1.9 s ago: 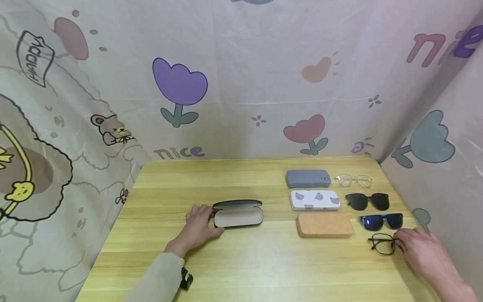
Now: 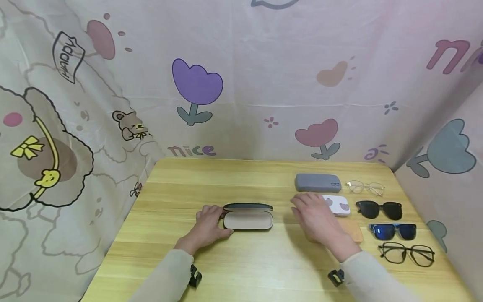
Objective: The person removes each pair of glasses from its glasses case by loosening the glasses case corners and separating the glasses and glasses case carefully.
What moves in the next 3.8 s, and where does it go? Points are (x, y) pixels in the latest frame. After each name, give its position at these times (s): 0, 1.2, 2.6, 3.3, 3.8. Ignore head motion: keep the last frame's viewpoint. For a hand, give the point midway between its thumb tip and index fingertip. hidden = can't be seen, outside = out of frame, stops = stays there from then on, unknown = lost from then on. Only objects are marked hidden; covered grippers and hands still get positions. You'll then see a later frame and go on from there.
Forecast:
black glasses case: (248, 216) (245, 219) (252, 225) (277, 252) (305, 253)
left hand: (224, 224) (224, 223) (231, 233) (257, 266) (288, 272)
right hand: (288, 206) (255, 221) (254, 234) (280, 257) (312, 257)

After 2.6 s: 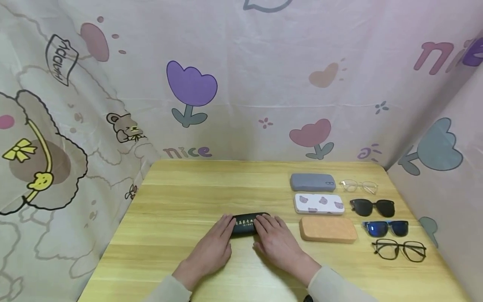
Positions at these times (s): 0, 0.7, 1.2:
black glasses case: (248, 225) (273, 251) (301, 251)
left hand: (227, 233) (253, 266) (284, 270)
right hand: (250, 234) (276, 256) (307, 255)

